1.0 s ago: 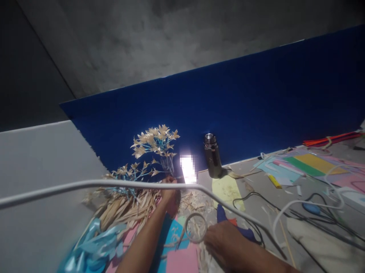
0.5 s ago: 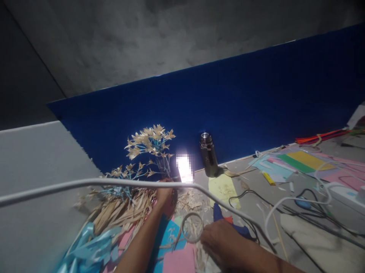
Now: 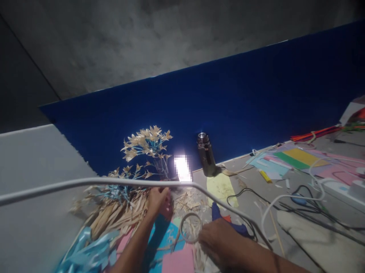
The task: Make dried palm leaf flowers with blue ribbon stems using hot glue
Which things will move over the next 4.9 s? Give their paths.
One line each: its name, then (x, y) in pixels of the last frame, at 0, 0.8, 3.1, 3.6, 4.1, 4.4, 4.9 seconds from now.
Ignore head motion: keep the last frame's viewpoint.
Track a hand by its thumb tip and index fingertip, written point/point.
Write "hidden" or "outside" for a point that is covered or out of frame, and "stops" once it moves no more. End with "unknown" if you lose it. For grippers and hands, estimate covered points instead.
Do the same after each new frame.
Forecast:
blue hot glue gun: (225, 219) (225, 219) (224, 217) (240, 212) (243, 214) stops
left hand: (169, 187)/(169, 190) (202, 242)/(193, 246) unknown
right hand: (204, 246)/(205, 249) (202, 245)/(206, 251) (236, 225)/(240, 221) (256, 220)/(253, 212) (228, 270)/(235, 266) outside/(225, 267) (217, 253)/(226, 254)

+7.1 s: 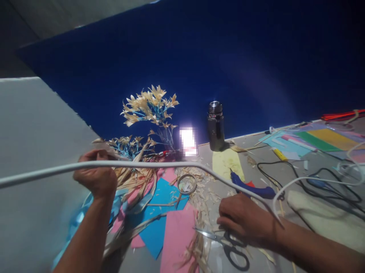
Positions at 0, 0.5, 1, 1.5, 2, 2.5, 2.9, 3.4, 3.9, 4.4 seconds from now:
wide dried palm leaf strip: (106, 149) (190, 191) (204, 184) (200, 197) (201, 198) (201, 197) (208, 207) (205, 206) (205, 213) (200, 207)
short dried palm leaf strip: hidden (169, 193) (127, 193) (133, 189) stops
left hand: (105, 149)/(102, 153) (167, 185)/(162, 184) (128, 183)/(123, 177) (208, 201)/(203, 202) (206, 201)/(201, 200) (205, 197)/(200, 193) (207, 201)/(206, 201) (201, 193)/(203, 205) (203, 195)/(203, 212) (206, 200)/(204, 197)
right hand: (219, 219)/(227, 223) (209, 208)/(208, 213) (202, 202)/(210, 200) (203, 216)/(210, 216) (205, 202)/(210, 203) (208, 194)/(210, 200) (206, 194)/(211, 202) (207, 194)/(213, 206) (206, 197)/(212, 206) (206, 201)/(211, 207)

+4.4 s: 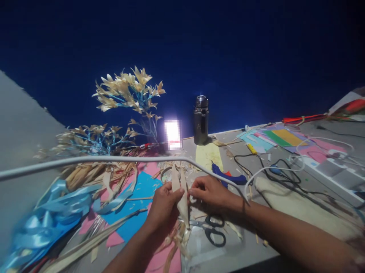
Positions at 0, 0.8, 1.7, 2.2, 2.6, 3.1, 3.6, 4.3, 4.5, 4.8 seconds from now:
wide dried palm leaf strip: (182, 197) (188, 191) (178, 182) (145, 194) (118, 203) (132, 187) (180, 190) (180, 185) (181, 184) (170, 179)
thin wooden stick: (140, 199) (140, 199) (140, 199) (140, 199) (132, 197) (167, 175) (177, 179) (172, 167) (173, 167) (184, 152)
tapered dried palm leaf piece: (175, 180) (148, 173) stops
left hand: (189, 189)/(187, 188) (162, 174)/(154, 171) (185, 184)/(177, 190) unknown
right hand: (188, 191)/(193, 196) (192, 175)/(195, 180) (204, 156)/(199, 155) (171, 196)/(173, 197) (147, 203)/(143, 200) (193, 185)/(192, 190) (185, 183)/(180, 180) (184, 181)/(180, 176) (187, 179)/(180, 171) (194, 157)/(191, 151)

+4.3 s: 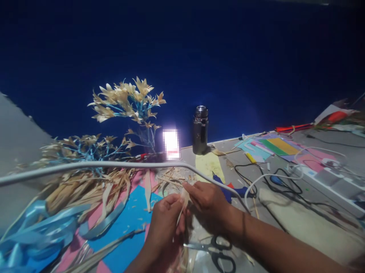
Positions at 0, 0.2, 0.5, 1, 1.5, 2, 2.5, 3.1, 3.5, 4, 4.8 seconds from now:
wide dried palm leaf strip: (184, 202) (184, 201) (172, 196) (178, 206) (178, 199) (182, 199) (181, 201) (160, 193) (175, 198) (176, 198) (184, 208)
thin wooden stick: (176, 183) (176, 182) (188, 166) (171, 187) (182, 187) (183, 172) (192, 193) (187, 181) (186, 188) (171, 205) (180, 183)
left hand: (189, 198)/(188, 207) (189, 197)/(188, 212) (179, 191)/(179, 206) (186, 196)/(187, 210) (183, 197)/(183, 206) (187, 197)/(184, 211) (182, 197)/(177, 196) (162, 188)/(159, 181) (175, 195)/(175, 201) (178, 198)/(175, 205) (193, 203)/(187, 218)
right hand: (188, 197)/(183, 191) (190, 195)/(183, 185) (198, 171)/(193, 162) (188, 204)/(180, 196) (190, 187)/(184, 177) (194, 183)/(189, 175) (183, 206)/(185, 204) (195, 197)/(196, 200) (194, 190)/(191, 195) (186, 205)/(181, 202) (191, 194)/(187, 190)

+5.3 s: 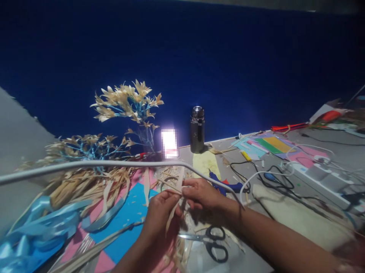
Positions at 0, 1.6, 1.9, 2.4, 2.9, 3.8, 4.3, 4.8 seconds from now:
wide dried palm leaf strip: (177, 196) (182, 194) (176, 204) (180, 205) (178, 195) (176, 193) (174, 195) (177, 194)
thin wooden stick: (173, 188) (188, 166) (169, 195) (169, 191) (181, 172) (185, 176) (187, 178) hidden
left hand: (184, 193)/(181, 205) (185, 195)/(178, 208) (185, 196)/(179, 208) (186, 197)/(179, 210) (183, 193)/(176, 207) (182, 193)/(178, 202) (175, 192)/(171, 201) (178, 187)/(181, 194)
right hand: (181, 188)/(178, 194) (196, 170)/(191, 168) (178, 198)/(174, 184) (183, 201)/(180, 196) (187, 176)/(188, 185) unknown

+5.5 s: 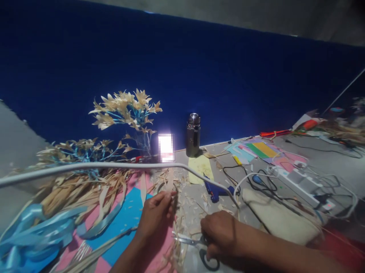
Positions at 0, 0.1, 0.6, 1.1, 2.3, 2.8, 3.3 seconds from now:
black-handled scissors: (198, 243) (199, 245) (209, 222) (182, 202) (192, 191) (200, 185) (197, 194)
wide dried palm leaf strip: (171, 187) (174, 193) (163, 184) (170, 189) (176, 198) (186, 210) (185, 213)
left hand: (174, 193)/(176, 194) (176, 195)/(175, 194) (167, 189)/(166, 196) (171, 195)/(169, 203) (180, 203)/(172, 210) (188, 217)/(180, 223) (187, 220)/(178, 224)
right hand: (207, 261)/(208, 239) (208, 261)/(208, 240) (214, 239)/(215, 236) (178, 216)/(186, 219) (186, 202)/(189, 208) (186, 200)/(193, 197) (188, 215)/(192, 207)

